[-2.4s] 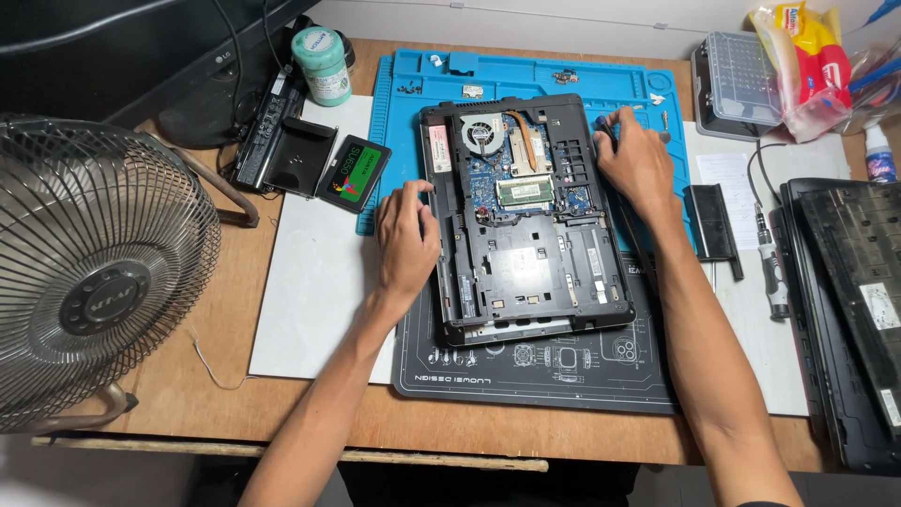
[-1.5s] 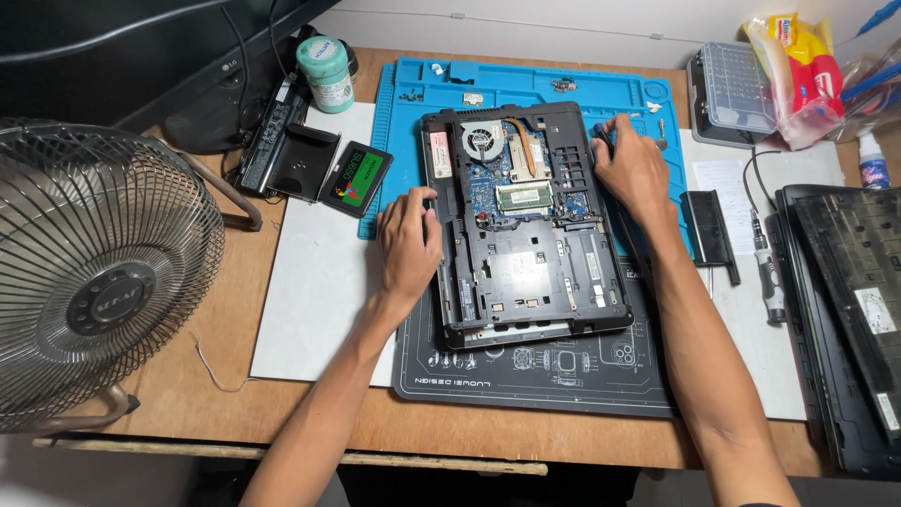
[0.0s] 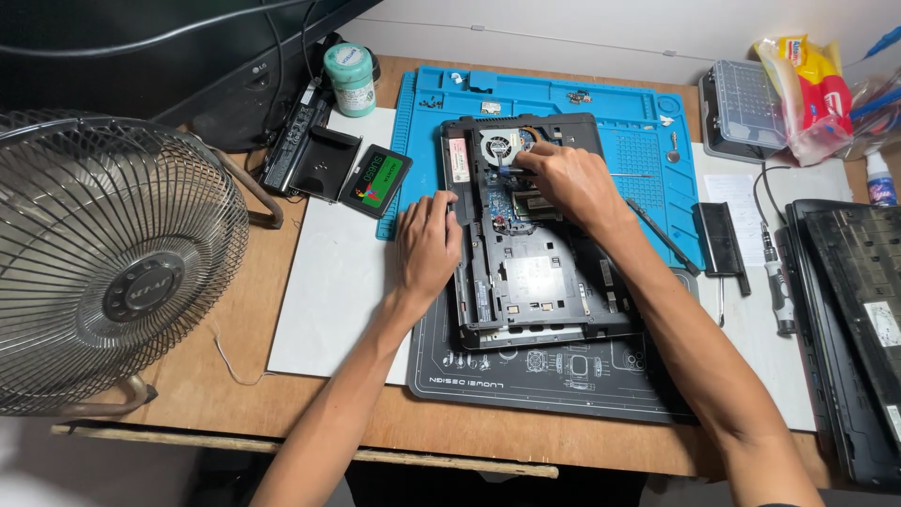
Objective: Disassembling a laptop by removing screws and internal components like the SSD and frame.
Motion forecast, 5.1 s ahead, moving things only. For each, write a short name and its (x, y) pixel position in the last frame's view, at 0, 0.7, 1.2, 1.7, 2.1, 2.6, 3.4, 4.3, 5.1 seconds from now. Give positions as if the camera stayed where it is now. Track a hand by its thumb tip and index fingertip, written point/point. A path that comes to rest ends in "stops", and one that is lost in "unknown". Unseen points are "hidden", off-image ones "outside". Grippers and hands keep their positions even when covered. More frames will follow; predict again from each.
blue-handled screwdriver: (574, 173) (574, 177) (568, 182) (568, 184) (565, 185) (567, 183) (544, 169) (544, 143) (549, 127)
right hand: (536, 172)/(518, 163) (543, 173)/(515, 159) (544, 179)/(518, 165) (550, 178)/(522, 168) (550, 179)/(523, 164) (539, 170)/(526, 161) (520, 170)/(522, 159) (523, 153)/(521, 149) (519, 139)/(529, 128)

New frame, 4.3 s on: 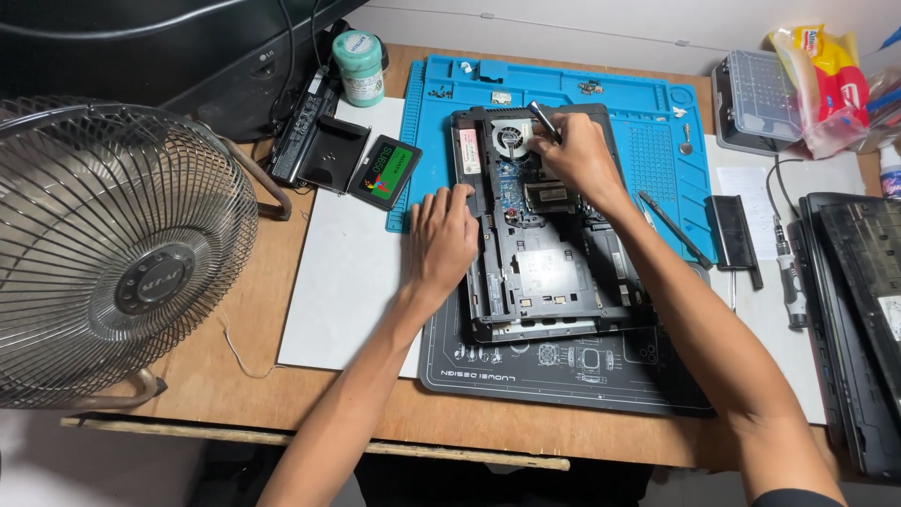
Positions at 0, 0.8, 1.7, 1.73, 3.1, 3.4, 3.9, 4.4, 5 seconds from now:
small silver laptop cooling fan: (510, 138) (510, 133) (459, 173) (455, 174) (393, 173) stops
blue-handled screwdriver: (555, 134) (562, 117) (512, 158) (510, 158) (690, 201) (679, 195) (678, 182) (661, 183) (706, 161)
left hand: (463, 209)/(472, 197) (463, 209)/(470, 197) (489, 198)/(435, 153) (488, 198)/(433, 152) (415, 189)/(381, 153) (421, 191)/(386, 152) (454, 196)/(449, 167) (471, 202)/(469, 180) (477, 203)/(474, 183)
right hand: (533, 144)/(531, 139) (530, 129)/(540, 118) (479, 179)/(481, 160) (477, 181)/(480, 162) (658, 207)/(645, 198) (673, 221)/(643, 206) (665, 262)/(656, 205) (669, 227)/(648, 204) (704, 209)/(714, 186)

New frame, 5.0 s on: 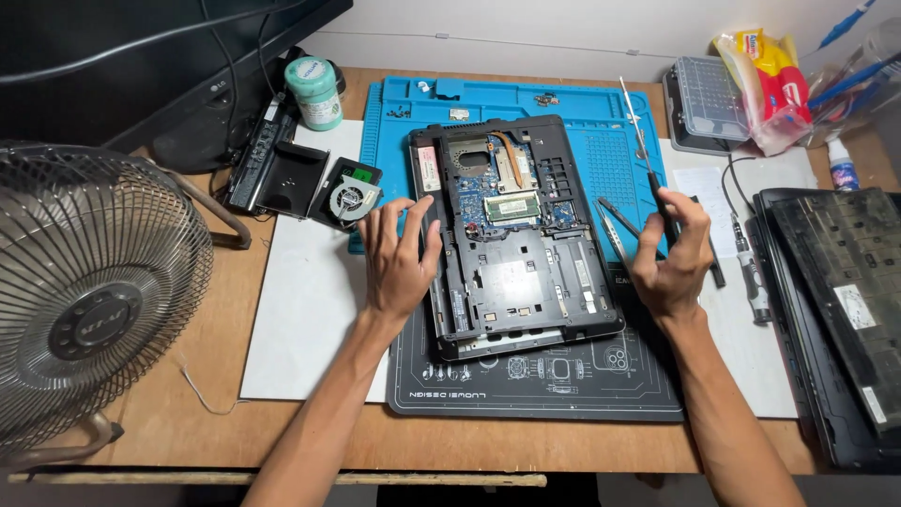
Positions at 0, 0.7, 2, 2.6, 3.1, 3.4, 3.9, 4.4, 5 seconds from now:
silver metal tweezers: (614, 238) (614, 238) (614, 238) (614, 238) (636, 228) (699, 213) (710, 208) (711, 220) (713, 236)
left hand: (434, 223)/(431, 203) (454, 236)/(452, 220) (422, 228)/(418, 217) (426, 232)/(418, 237) (428, 229)/(419, 236) (426, 229)/(419, 235) (426, 232)/(419, 232) (427, 232)/(417, 235) (435, 240)/(431, 215)
right hand: (656, 215)/(662, 193) (652, 215)/(639, 193) (612, 220)/(617, 205) (657, 207)/(650, 197) (623, 237)/(636, 221) (686, 212)/(691, 200) (719, 219)/(719, 206) (684, 201)/(691, 189) (592, 236)/(590, 231)

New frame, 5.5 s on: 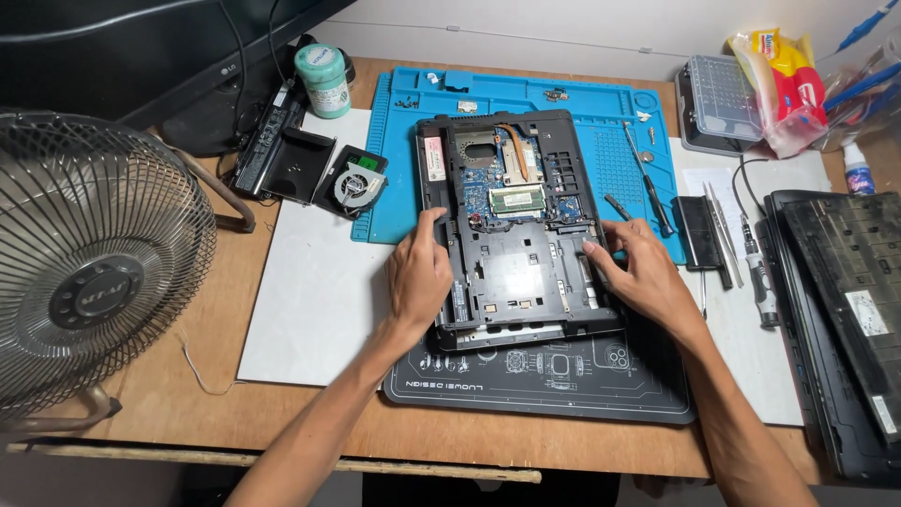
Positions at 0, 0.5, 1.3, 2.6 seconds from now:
black laptop with open underside: (518, 228) (522, 228) (539, 214) (563, 239)
left hand: (430, 246)/(445, 216) (430, 255)/(448, 227) (432, 253)/(446, 229) (444, 277)/(449, 290)
right hand: (589, 250)/(601, 228) (593, 244)/(606, 225) (612, 232)/(617, 201) (655, 259)/(642, 181)

